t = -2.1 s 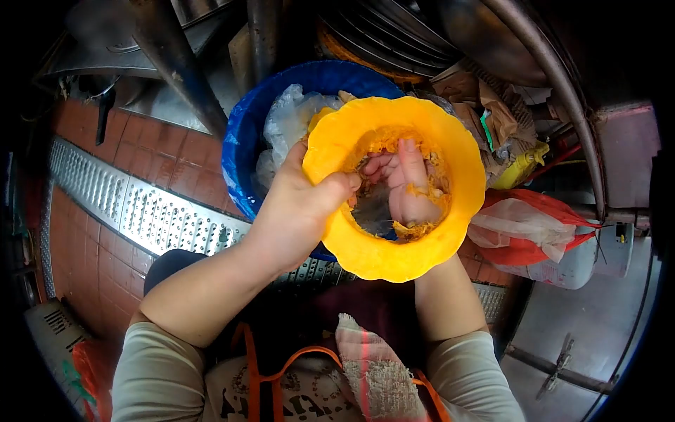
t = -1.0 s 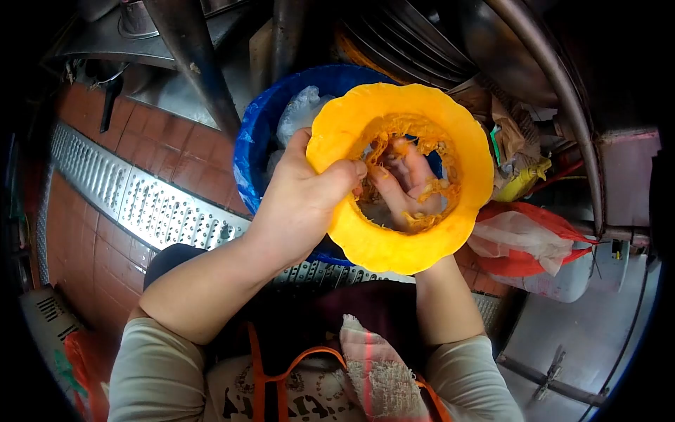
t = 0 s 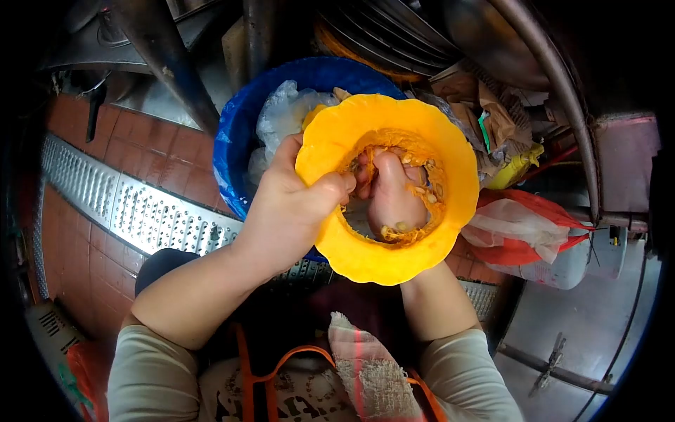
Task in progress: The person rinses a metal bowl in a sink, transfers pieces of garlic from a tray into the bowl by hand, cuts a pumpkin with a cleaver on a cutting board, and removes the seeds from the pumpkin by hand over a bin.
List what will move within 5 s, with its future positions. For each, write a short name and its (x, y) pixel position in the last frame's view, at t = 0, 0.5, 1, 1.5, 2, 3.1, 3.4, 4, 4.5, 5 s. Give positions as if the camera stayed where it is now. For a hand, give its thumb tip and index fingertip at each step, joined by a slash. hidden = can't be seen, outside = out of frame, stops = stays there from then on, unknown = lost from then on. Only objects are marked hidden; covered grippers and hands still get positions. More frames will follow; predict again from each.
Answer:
orange pumpkin ring: (387, 189) (376, 165) (392, 176) (389, 175) (385, 175) (383, 181) (383, 177) (383, 182) (382, 174) (384, 185)
left hand: (350, 177)/(335, 140) (331, 155)/(317, 120) (369, 197)/(343, 173) (376, 204)/(363, 170) (371, 199)/(363, 165) (350, 182)/(338, 145) (349, 181)/(336, 143) (353, 190)/(341, 143) (344, 183)/(342, 151) (354, 194)/(353, 159)
right hand: (378, 151)/(360, 157) (389, 151)/(386, 124) (416, 133)/(389, 132) (390, 143)/(376, 155) (410, 131)/(387, 120) (366, 156)/(360, 142) (358, 164)/(356, 140) (352, 162)/(345, 150) (374, 160)/(377, 146) (360, 156)/(363, 149)

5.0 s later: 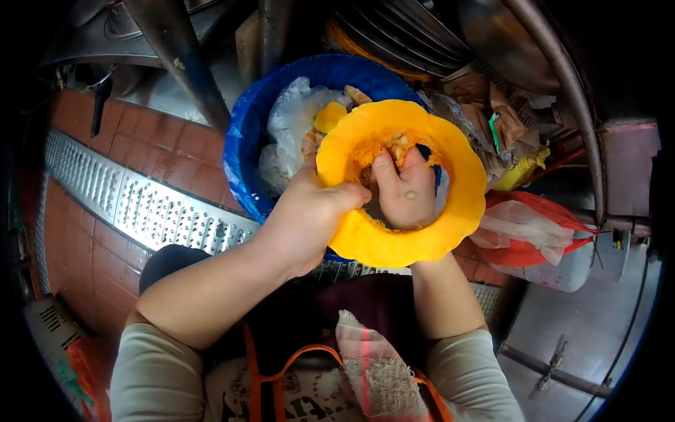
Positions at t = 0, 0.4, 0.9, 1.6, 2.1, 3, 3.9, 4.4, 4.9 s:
orange pumpkin ring: (401, 184) (400, 183) (398, 172) (401, 182) (396, 174) (399, 179) (388, 157) (399, 185) (388, 155)
left hand: (371, 192)/(369, 157) (370, 192)/(366, 153) (360, 183)/(360, 143) (372, 193)/(360, 145) (364, 183)/(355, 138) (367, 188)/(359, 144) (352, 167)/(356, 132) (366, 193)/(361, 149) (351, 168)/(341, 123)
right hand: (375, 154)/(377, 147) (377, 158)/(375, 154) (399, 149)/(393, 139) (404, 144)/(388, 155) (406, 149)/(398, 158) (410, 142)/(396, 141) (366, 166)/(369, 145) (406, 143)/(392, 150) (380, 172)/(381, 161)

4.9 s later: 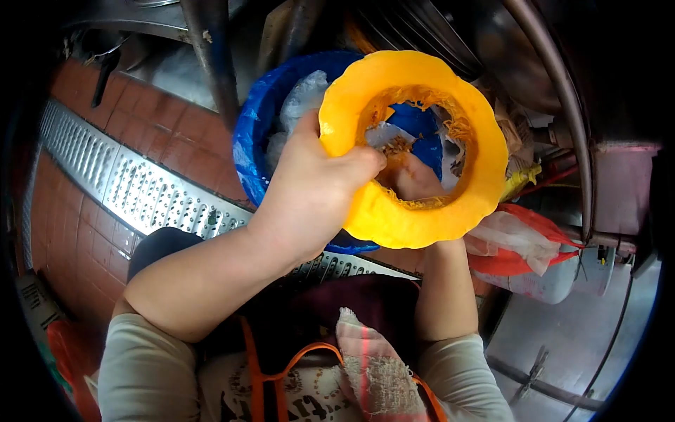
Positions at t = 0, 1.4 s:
left hand: (380, 156)/(369, 116) (379, 151)/(362, 97)
right hand: (388, 169)/(389, 159) (451, 157)/(430, 148)

